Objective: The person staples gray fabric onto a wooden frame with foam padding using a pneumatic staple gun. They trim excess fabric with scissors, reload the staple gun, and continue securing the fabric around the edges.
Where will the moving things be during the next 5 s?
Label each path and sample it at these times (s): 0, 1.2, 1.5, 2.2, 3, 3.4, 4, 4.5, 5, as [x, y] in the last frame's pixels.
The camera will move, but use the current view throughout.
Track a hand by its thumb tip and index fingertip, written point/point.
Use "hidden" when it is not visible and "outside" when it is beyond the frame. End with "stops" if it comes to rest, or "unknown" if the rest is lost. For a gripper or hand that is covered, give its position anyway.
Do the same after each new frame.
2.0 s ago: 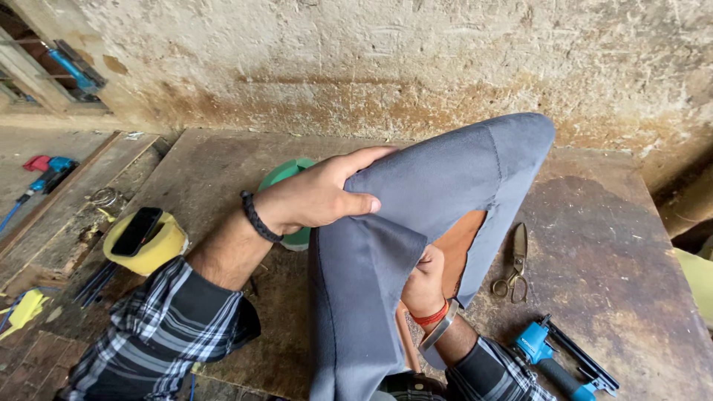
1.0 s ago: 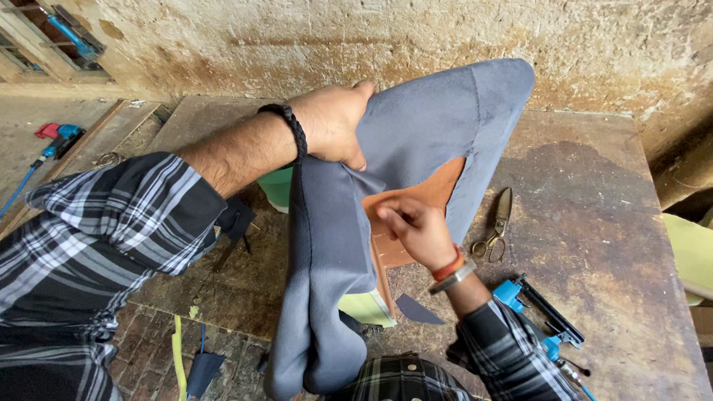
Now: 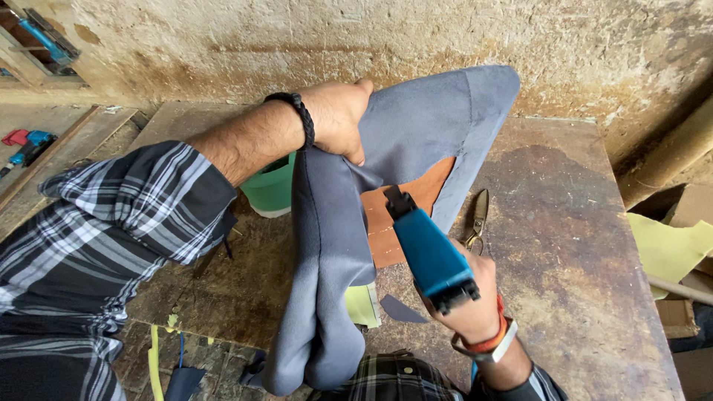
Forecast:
wooden frame covered in gray fabric: [377, 189] [403, 195] [374, 206] [377, 200] [365, 203] [372, 199] [389, 192] stops
blue pneumatic staple gun: [435, 262] [477, 220] [488, 211] [478, 207] [435, 201] [435, 199] [470, 201] [445, 198] [456, 278]
left hand: [357, 165]/[359, 81] [451, 336]/[450, 299] [407, 171]/[412, 165] [407, 161]/[412, 177] [399, 178]/[405, 179] [403, 176]/[411, 177] [399, 165]/[401, 169] [390, 201]/[393, 205] [483, 369]/[490, 352]
right hand: [421, 271]/[428, 249] [447, 234]/[461, 238] [454, 227]/[466, 230] [453, 221]/[463, 210] [442, 227]/[428, 177] [439, 224]/[431, 179] [479, 235]/[474, 181] [450, 227]/[447, 183] [448, 299]/[450, 270]

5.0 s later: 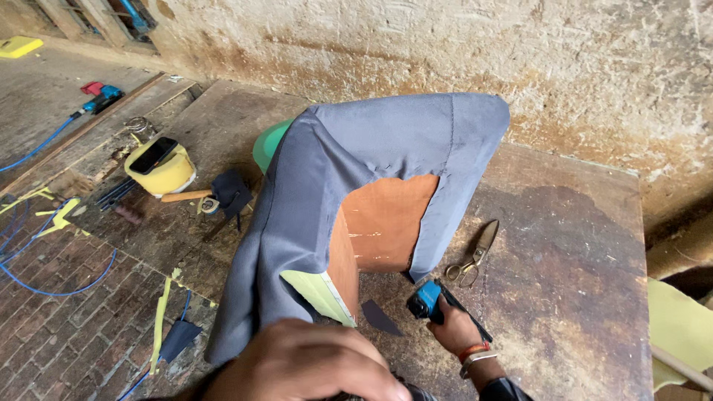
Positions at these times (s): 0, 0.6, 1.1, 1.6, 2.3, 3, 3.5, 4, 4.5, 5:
wooden frame covered in gray fabric: [356, 206] [335, 181] [337, 166] [340, 167] [350, 168] [358, 168] [363, 174] [369, 185] [380, 180] [409, 186]
left hand: [365, 390]/[379, 377] [301, 117]/[323, 105] [307, 137]/[327, 121] [323, 128]/[319, 128] [319, 150]/[324, 139] [324, 146]/[327, 138] [331, 156]/[335, 146] [350, 156]/[346, 151] [346, 164]/[365, 115] [360, 156]/[364, 88]
right hand: [430, 325]/[440, 297] [340, 187]/[336, 171] [352, 177]/[346, 161] [356, 192]/[348, 181] [348, 194]/[346, 174] [353, 206]/[346, 178] [371, 200]/[370, 192] [367, 197]/[355, 200] [362, 196]/[350, 194] [356, 175]/[344, 171]

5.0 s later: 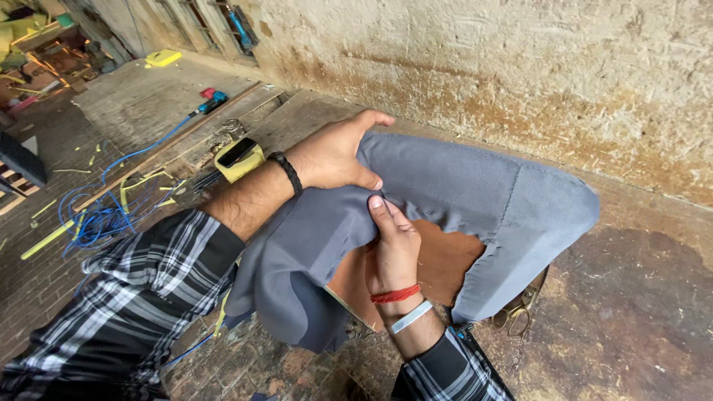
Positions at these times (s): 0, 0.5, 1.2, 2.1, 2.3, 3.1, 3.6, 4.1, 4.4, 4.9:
wooden frame covered in gray fabric: [412, 228] [402, 225] [411, 230] [415, 216] [405, 218] [402, 217] [397, 217] [397, 213] stops
blue pneumatic staple gun: [468, 345] [468, 345] [468, 345] [468, 345] [468, 345] [447, 271] [425, 236] [425, 234] [414, 250] [416, 257]
left hand: [380, 186]/[393, 118] [363, 156]/[362, 125] [371, 138]/[367, 132] [370, 178]/[332, 141] [369, 180]/[332, 143] [373, 196]/[337, 116] [364, 208]/[341, 124] [345, 186]/[338, 129] [344, 183]/[337, 130] [347, 179]/[338, 128]
right hand: [378, 203]/[368, 197] [382, 201]/[371, 198] [396, 210]/[385, 212] [377, 191]/[365, 203] [390, 283]/[394, 289] [435, 287]/[435, 271] [414, 248]/[415, 231] [422, 251]/[417, 244] [413, 267]/[406, 251] [411, 272]/[407, 247]

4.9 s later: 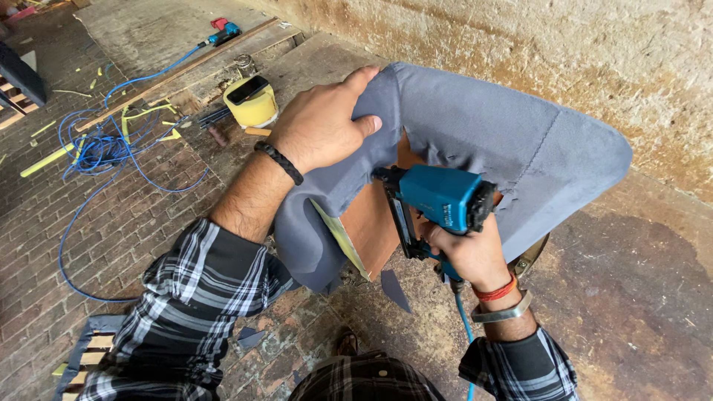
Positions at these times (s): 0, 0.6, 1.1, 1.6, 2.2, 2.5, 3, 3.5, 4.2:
wooden frame covered in gray fabric: [414, 165] [418, 165] [419, 166] [424, 202] stops
blue pneumatic staple gun: [437, 212] [443, 199] [443, 202] [464, 257] [468, 365] outside outside outside [300, 218]
left hand: [376, 123]/[373, 66] [377, 122]/[371, 66] [374, 124]/[369, 67] [366, 122]/[368, 100] [399, 348]/[431, 292] [351, 381]/[382, 352] outside [227, 377]/[255, 369] [273, 188]/[288, 186]
right hand: [427, 227]/[426, 202] [437, 217]/[432, 200] [439, 219]/[433, 209] [448, 268]/[449, 263] [446, 360]/[454, 329] outside/[397, 391] outside outside [288, 215]/[306, 206]

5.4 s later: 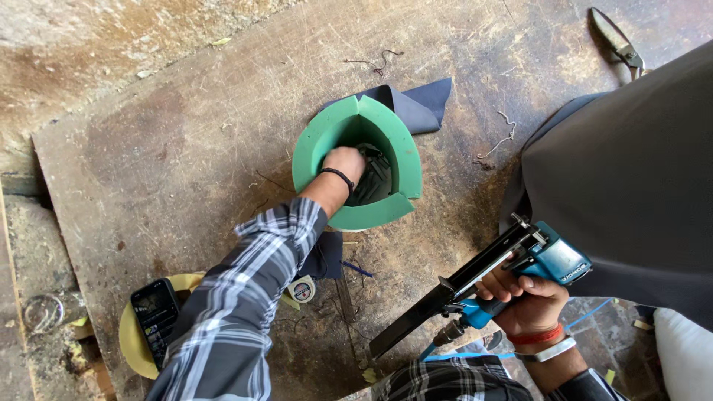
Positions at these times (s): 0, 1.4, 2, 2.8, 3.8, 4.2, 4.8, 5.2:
blue pneumatic staple gun: [515, 271] [524, 289] [548, 315] outside outside outside outside outside
strip of metal staples: hidden hidden [368, 163] outside outside hidden hidden hidden
left hand: [355, 161]/[354, 165] [378, 170]/[376, 165] [366, 174]/[370, 156] outside outside outside outside outside
right hand: [528, 279]/[511, 264] [535, 303]/[513, 277] [558, 325]/[539, 294] outside outside outside outside outside

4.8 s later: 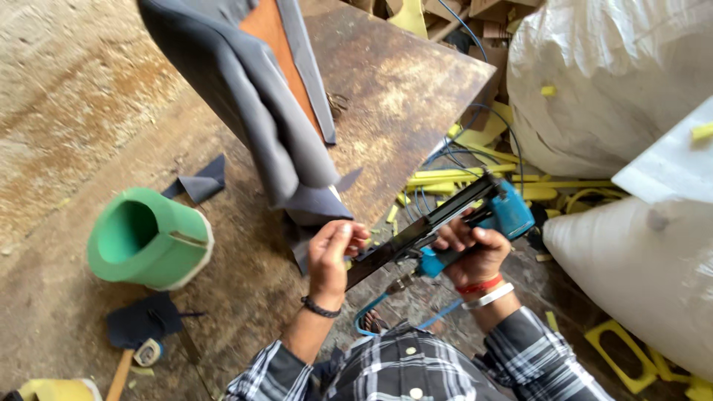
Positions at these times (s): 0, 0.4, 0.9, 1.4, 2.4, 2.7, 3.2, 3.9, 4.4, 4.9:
wooden frame covered in gray fabric: [262, 100] [262, 100] [262, 100] [262, 100] [262, 100] [262, 100] [215, 53] [217, 99] [259, 156] [252, 157]
blue pneumatic staple gun: [468, 223] [493, 184] [503, 78] [456, 61] [375, 86] [376, 97] [377, 90] stops
left hand: [348, 221]/[363, 225] [411, 238]/[416, 201] [455, 141]/[447, 122] [438, 90]/[420, 93] [301, 135]/[291, 132] [258, 115]/[231, 113] [261, 155]/[196, 172] [196, 141]/[162, 149] [263, 199]/[216, 203] [290, 241]/[254, 222]
right hand: [480, 231]/[469, 215] [511, 195]/[499, 198] [510, 104]/[495, 99] [449, 106]/[438, 113] [378, 113]/[358, 98] [374, 120]/[361, 108] [273, 63]/[250, 18] [269, 81]/[285, 68] [318, 191]/[304, 174] [318, 212]/[296, 198]

